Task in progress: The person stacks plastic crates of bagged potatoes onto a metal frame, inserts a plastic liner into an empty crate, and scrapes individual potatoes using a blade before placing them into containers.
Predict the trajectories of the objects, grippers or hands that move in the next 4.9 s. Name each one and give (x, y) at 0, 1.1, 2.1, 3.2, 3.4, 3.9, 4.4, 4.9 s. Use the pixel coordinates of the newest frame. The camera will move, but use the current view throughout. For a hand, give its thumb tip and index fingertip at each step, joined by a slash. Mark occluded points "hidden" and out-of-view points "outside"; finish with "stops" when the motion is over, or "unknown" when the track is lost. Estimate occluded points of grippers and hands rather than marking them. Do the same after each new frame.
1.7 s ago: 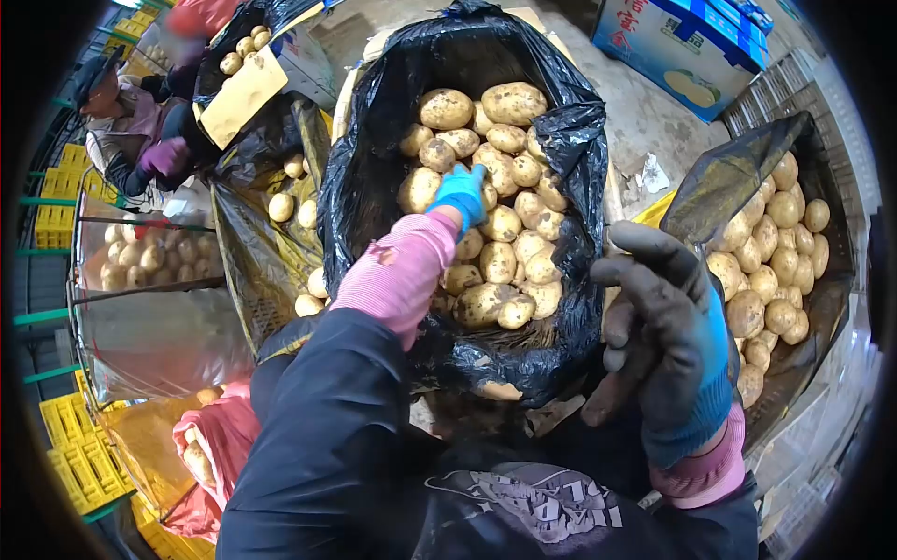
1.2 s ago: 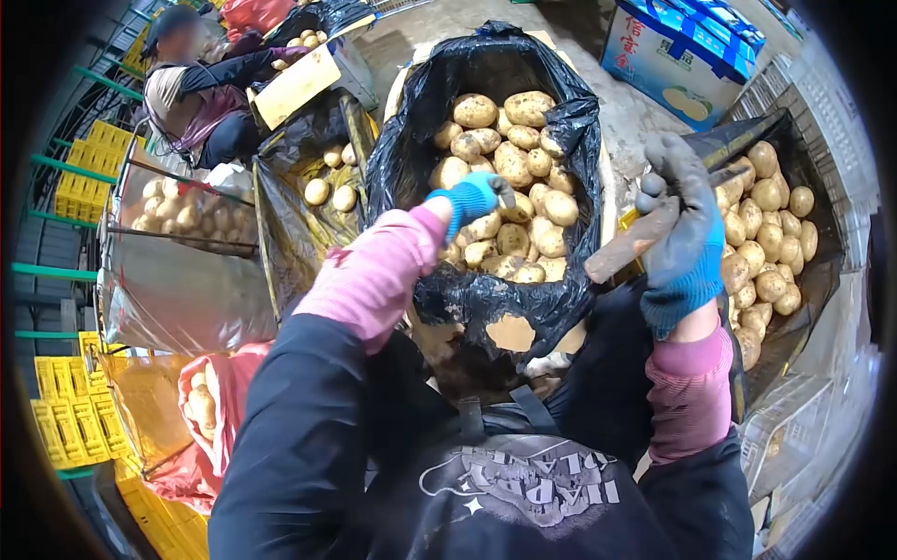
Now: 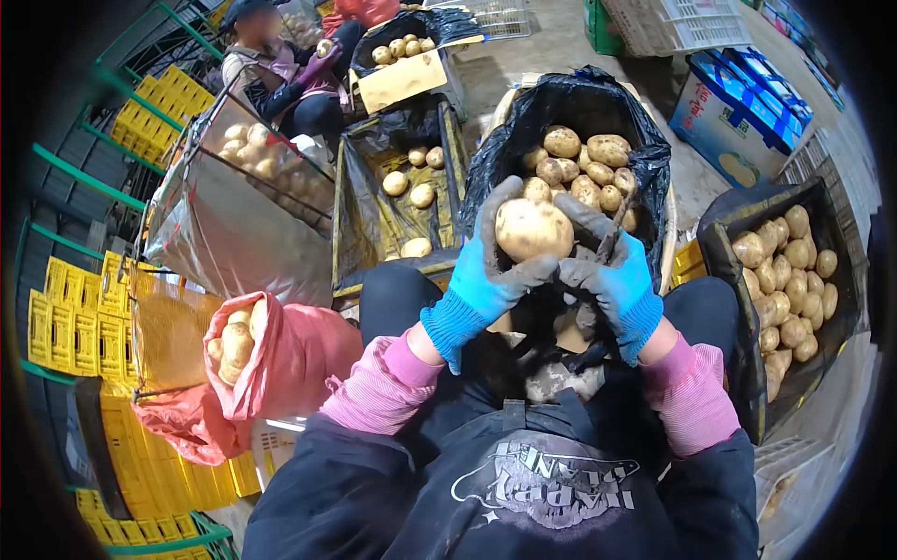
scraping knife with wooden handle: (605, 249) (587, 270) hidden (663, 231) (640, 256) (567, 247) (589, 238) (688, 209)
round yellow potato: (534, 231) (533, 234) (176, 88) hidden hidden hidden hidden hidden
round dirt-speckled potato: hidden hidden hidden (593, 202) (557, 231) (543, 226) (204, 73) hidden
left hand: (559, 271)/(509, 184) (524, 271)/(492, 180) (210, 91)/(210, 82) (611, 201)/(635, 126) (595, 281)/(582, 180) (542, 261)/(511, 198) (213, 91)/(213, 77) (553, 187)/(551, 170)
right hand: (564, 266)/(561, 209) (561, 262)/(549, 205) (603, 224)/(614, 194) (647, 200)/(630, 181) (599, 263)/(600, 202) (558, 271)/(558, 211) (565, 253)/(580, 201) (679, 184)/(670, 173)

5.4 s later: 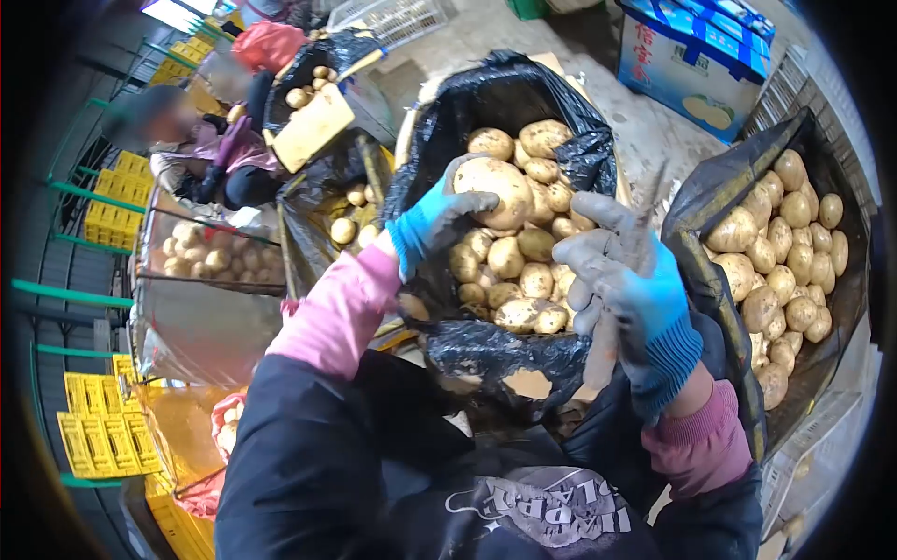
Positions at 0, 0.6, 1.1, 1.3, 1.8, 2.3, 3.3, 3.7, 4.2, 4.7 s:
scraping knife with wooden handle: (629, 266) (501, 364) (523, 332) (532, 319) (553, 285) (610, 230) (480, 384) (459, 369) (476, 304) (494, 281)
large smooth pale potato: (492, 193) (401, 344) (280, 523) (335, 547) hidden hidden hidden hidden hidden hidden
large oval spotted potato: (491, 144) (491, 144) (491, 144) (491, 144) (491, 144) (500, 147) (406, 310) (402, 312) (403, 303) (409, 306)
left hand: (497, 198)/(494, 159) (342, 359)/(391, 303) (272, 539)/(278, 512) (326, 551)/(329, 543) (272, 449)/(264, 429) (498, 163)/(507, 138) (404, 411)/(323, 283) (313, 334)/(331, 279) (350, 356)/(356, 296) (353, 353)/(363, 299)
right hand: (585, 250)/(584, 213) (445, 374)/(446, 290) (471, 347)/(467, 288) (488, 312)/(477, 282) (507, 241)/(509, 199) (571, 208)/(571, 193) (437, 372)/(433, 304) (421, 357)/(417, 310) (443, 345)/(443, 246) (495, 309)/(479, 229)

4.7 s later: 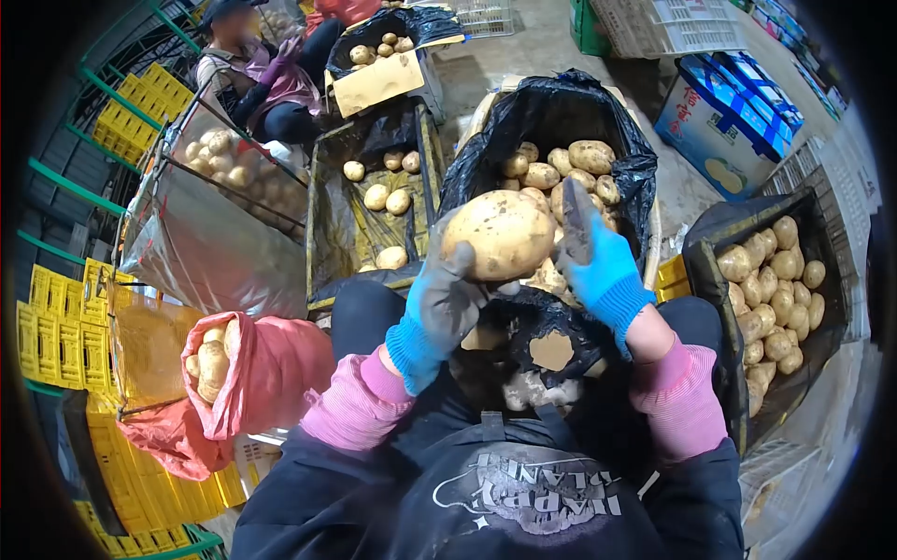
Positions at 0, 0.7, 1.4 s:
left hand: (466, 247)/(468, 210) (423, 246)/(482, 227) (448, 225)/(497, 218)
right hand: (569, 256)/(577, 186) (561, 271)/(566, 218) (559, 256)/(574, 186)

